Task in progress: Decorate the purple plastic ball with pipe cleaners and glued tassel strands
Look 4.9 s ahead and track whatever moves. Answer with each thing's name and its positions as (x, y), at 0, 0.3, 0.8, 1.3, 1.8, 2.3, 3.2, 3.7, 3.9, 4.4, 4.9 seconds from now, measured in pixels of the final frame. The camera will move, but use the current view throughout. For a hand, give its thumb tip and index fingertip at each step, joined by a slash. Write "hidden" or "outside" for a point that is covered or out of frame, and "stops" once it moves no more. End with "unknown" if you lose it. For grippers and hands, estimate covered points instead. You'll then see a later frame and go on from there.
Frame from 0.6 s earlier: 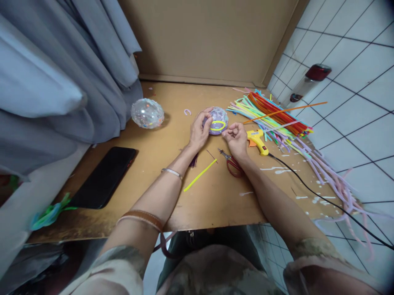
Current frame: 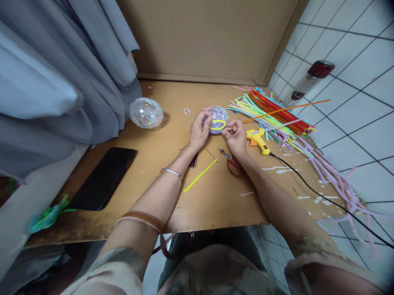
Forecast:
left hand: (212, 117)/(213, 118) (212, 118)/(213, 118) (212, 117)/(213, 119) (213, 118)/(213, 119) (212, 117)/(213, 119) (212, 117)/(213, 119) (212, 118)/(214, 118) (212, 118)/(213, 119) (212, 117)/(212, 120) (222, 127)/(219, 130) (225, 137)/(222, 140)
right hand: (220, 130)/(230, 127) (219, 129)/(229, 127) (220, 129)/(230, 127) (219, 128)/(229, 127) (219, 131)/(227, 128) (227, 129)/(230, 127) (228, 131)/(226, 132) (228, 132)/(225, 126) (227, 131)/(225, 124) (231, 127)/(226, 126) (248, 142)/(260, 138)

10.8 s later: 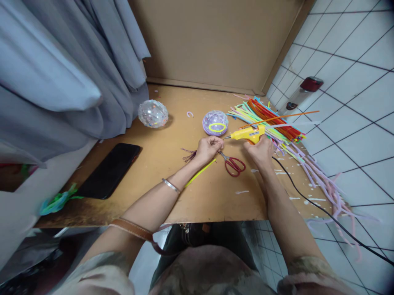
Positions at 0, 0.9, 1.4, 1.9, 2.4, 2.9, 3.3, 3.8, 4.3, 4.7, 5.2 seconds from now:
yellow hot glue gun: (251, 134) (252, 139) (249, 139) (256, 144) stops
short lilac pipe cleaner piece: (223, 139) (220, 139) (219, 138) (217, 136) (214, 136) (214, 136) (214, 136) hidden hidden hidden hidden
left hand: (224, 144)/(222, 146) (222, 141)/(220, 143) (221, 140)/(218, 141) (218, 136)/(217, 139) (213, 137)/(212, 138) (213, 137)/(211, 138) (211, 136)/(211, 137) stops
right hand: (245, 142)/(252, 137) (249, 144)/(257, 143) (250, 138)/(256, 136) (226, 120)/(226, 105) (226, 124)/(229, 112) (216, 132)/(224, 114) (212, 135)/(222, 112) (211, 134)/(223, 112) stops

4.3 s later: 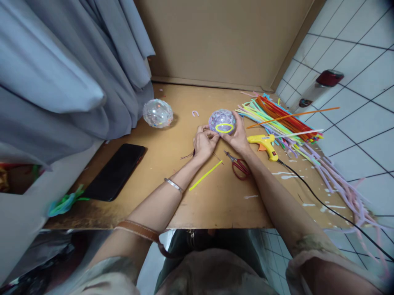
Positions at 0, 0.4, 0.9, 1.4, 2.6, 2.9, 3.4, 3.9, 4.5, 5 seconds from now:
left hand: (217, 135)/(217, 137) (217, 135)/(217, 137) (218, 134)/(217, 137) (218, 134)/(217, 137) (215, 137)/(214, 123) (215, 137)/(213, 123) (220, 135)/(212, 124) (211, 134)/(209, 125) (225, 134)/(223, 140) (224, 135)/(223, 142)
right hand: (217, 133)/(230, 111) (218, 133)/(230, 111) (216, 132)/(230, 110) (217, 131)/(229, 111) (216, 130)/(229, 112) (221, 126)/(228, 112) (233, 119)/(229, 112) (234, 118)/(235, 108) (233, 151)/(231, 154) (230, 152)/(229, 155)

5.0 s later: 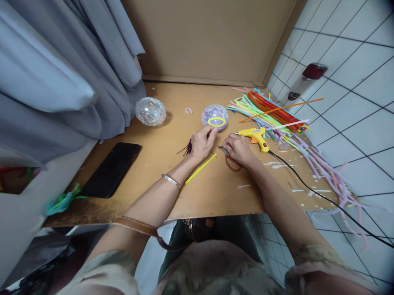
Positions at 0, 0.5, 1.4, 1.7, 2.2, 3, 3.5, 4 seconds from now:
short lilac pipe cleaner piece: (217, 129) (224, 133) (225, 134) (225, 135) (225, 134) hidden hidden hidden
left hand: (217, 129)/(216, 136) (222, 134)/(221, 139) (222, 138)/(221, 142) stops
right hand: (224, 146)/(223, 149) (228, 143)/(226, 144) (227, 138)/(226, 137) (226, 139)/(226, 140) (231, 133)/(231, 136) stops

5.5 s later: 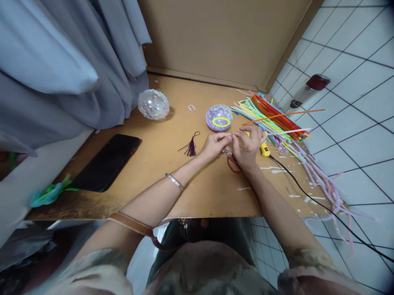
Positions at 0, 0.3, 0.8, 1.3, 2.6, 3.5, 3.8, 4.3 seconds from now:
yellow hot glue gun: (264, 147) (264, 147) (264, 147) (264, 147) (255, 133) stops
right hand: (234, 136)/(231, 136) (233, 136)/(230, 138) (236, 135)/(233, 134) (234, 136)/(232, 139) (251, 140)/(260, 138) stops

